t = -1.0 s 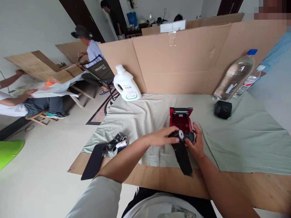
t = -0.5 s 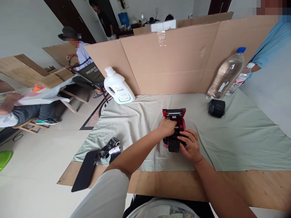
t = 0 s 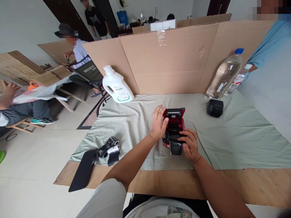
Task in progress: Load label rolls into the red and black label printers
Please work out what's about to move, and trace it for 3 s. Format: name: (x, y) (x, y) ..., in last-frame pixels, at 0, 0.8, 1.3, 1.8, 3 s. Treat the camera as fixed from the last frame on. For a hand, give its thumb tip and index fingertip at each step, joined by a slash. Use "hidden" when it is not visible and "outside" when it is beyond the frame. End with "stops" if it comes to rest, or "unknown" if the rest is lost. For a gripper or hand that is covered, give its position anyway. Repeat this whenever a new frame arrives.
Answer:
red and black label printer: (174, 128) (173, 131) (173, 131) (175, 130) (125, 105)
black marbled label roll: (174, 134) (174, 134) (174, 134) (174, 124) (123, 99)
left hand: (166, 119)/(167, 111) (166, 142)/(167, 132) (165, 141)/(164, 131) unknown
right hand: (184, 143)/(178, 141) (179, 140)/(181, 130) (185, 139)/(182, 131) (190, 138)/(185, 126) (170, 142)/(168, 135)

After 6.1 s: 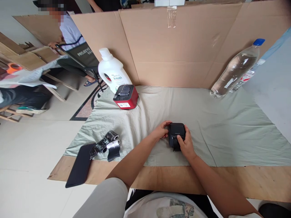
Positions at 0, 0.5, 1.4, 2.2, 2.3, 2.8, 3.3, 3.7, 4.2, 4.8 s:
black marbled label roll: hidden hidden (178, 140) (180, 139) (179, 137) (179, 132) (179, 134) (135, 162) (138, 153) (138, 153)
white roll with black labels: (113, 144) (113, 144) (113, 144) (113, 144) (113, 144) (113, 144) (113, 144) (113, 144) (113, 144) (137, 138)
left hand: (168, 133)/(172, 122) (169, 133)/(172, 122) (170, 125)/(169, 124) (180, 129)/(181, 128) (180, 131)/(180, 130) (181, 133)/(177, 131) (179, 132)/(178, 128) (140, 153)/(141, 150) (109, 143)/(115, 139) (140, 144)/(143, 136)
right hand: (178, 135)/(184, 125) (181, 134)/(184, 124) (184, 132)/(183, 124) (186, 131)/(183, 125) (186, 131)/(183, 125) (186, 131)/(183, 126) (187, 131)/(183, 126) (186, 131)/(183, 127) (185, 131)/(183, 127) (183, 132)/(183, 126)

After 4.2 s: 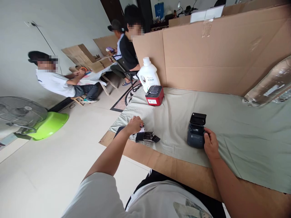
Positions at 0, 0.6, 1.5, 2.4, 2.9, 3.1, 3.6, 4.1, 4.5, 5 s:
small black label printer: (196, 132) (197, 132) (198, 131) (198, 131) (198, 131) (198, 131) (198, 133) (198, 134) (197, 133) (213, 126)
black marbled label roll: (150, 137) (150, 137) (150, 137) (150, 137) (150, 137) (150, 137) (150, 137) (150, 137) (150, 137) (156, 142)
white roll with black labels: (140, 130) (163, 126) (200, 128) (199, 128) (199, 129) (198, 129) hidden hidden hidden hidden
left hand: (139, 128)/(143, 127) (165, 129)/(167, 125) (198, 129)/(201, 128) (197, 130)/(196, 128) (198, 129)/(196, 131) (196, 121)/(195, 120) (195, 129)/(197, 126) (194, 137)/(197, 130) (192, 132)/(195, 129) (154, 141)/(156, 136)
right hand: (206, 133)/(204, 129) (203, 133)/(204, 128) (203, 136)/(201, 134) (204, 136)/(201, 135) (202, 138)/(199, 135) (201, 139)/(199, 137) (201, 138)/(200, 140) (196, 137)/(199, 130) (188, 139)/(198, 130) (210, 132)/(220, 120)

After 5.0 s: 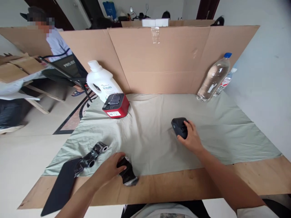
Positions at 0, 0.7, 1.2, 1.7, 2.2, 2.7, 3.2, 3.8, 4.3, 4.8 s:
red and black label printer: (116, 106) (116, 106) (115, 107) (135, 110) (168, 134) (167, 134) (167, 134) (167, 134) (167, 131) (167, 131)
small black label printer: (180, 128) (206, 106) (208, 109) stops
black marbled label roll: (115, 100) (115, 100) (113, 100) (134, 103) (168, 127) (168, 127) (168, 127) (168, 127) (169, 134) (168, 131)
black marbled label roll: (125, 167) (103, 157) (103, 161) stops
left hand: (123, 165)/(126, 156) (107, 148)/(107, 146) (101, 104)/(105, 106) (125, 112)/(126, 107) (159, 141)/(156, 131) (157, 137)/(155, 124) (157, 140)/(159, 127) (157, 140)/(158, 123) (164, 128)/(167, 125) (167, 133)/(169, 127)
right hand: (179, 134)/(184, 120) (199, 108)/(206, 101) (121, 117)/(126, 105) (145, 127)/(144, 112) (180, 158)/(181, 141) (175, 131)/(173, 125) (177, 127)/(174, 121) (173, 149)/(167, 141) (174, 166)/(174, 143) (176, 160)/(176, 143)

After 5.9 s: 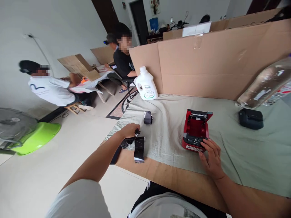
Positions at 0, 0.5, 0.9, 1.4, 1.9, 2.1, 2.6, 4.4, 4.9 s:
red and black label printer: (196, 131) (196, 131) (196, 130) (196, 130) (197, 133) (196, 133) (196, 133) (157, 100) (157, 101)
black marbled label roll: (135, 132) (195, 133) (196, 131) (198, 139) (198, 139) (198, 139) (198, 139) hidden hidden
left hand: (134, 136)/(139, 132) (195, 136)/(197, 132) (195, 134)/(196, 131) (195, 117)/(195, 116) (188, 134)/(191, 126) (190, 140)/(191, 131) (189, 140)/(190, 131) (154, 93)/(158, 96) (154, 114)/(153, 112)
right hand: (200, 151)/(200, 143) (198, 151)/(203, 142) (196, 152)/(200, 142) (200, 149)/(198, 145) (203, 149)/(201, 146) (200, 149)/(203, 142) (194, 146)/(207, 136) (196, 148)/(202, 136) (197, 148)/(199, 138)

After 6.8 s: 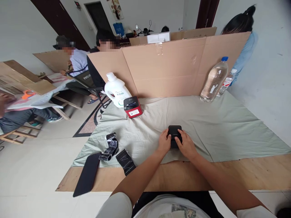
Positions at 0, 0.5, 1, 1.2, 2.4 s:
right hand: (176, 138)/(178, 130) (176, 141)/(176, 135) (180, 138)/(183, 128) stops

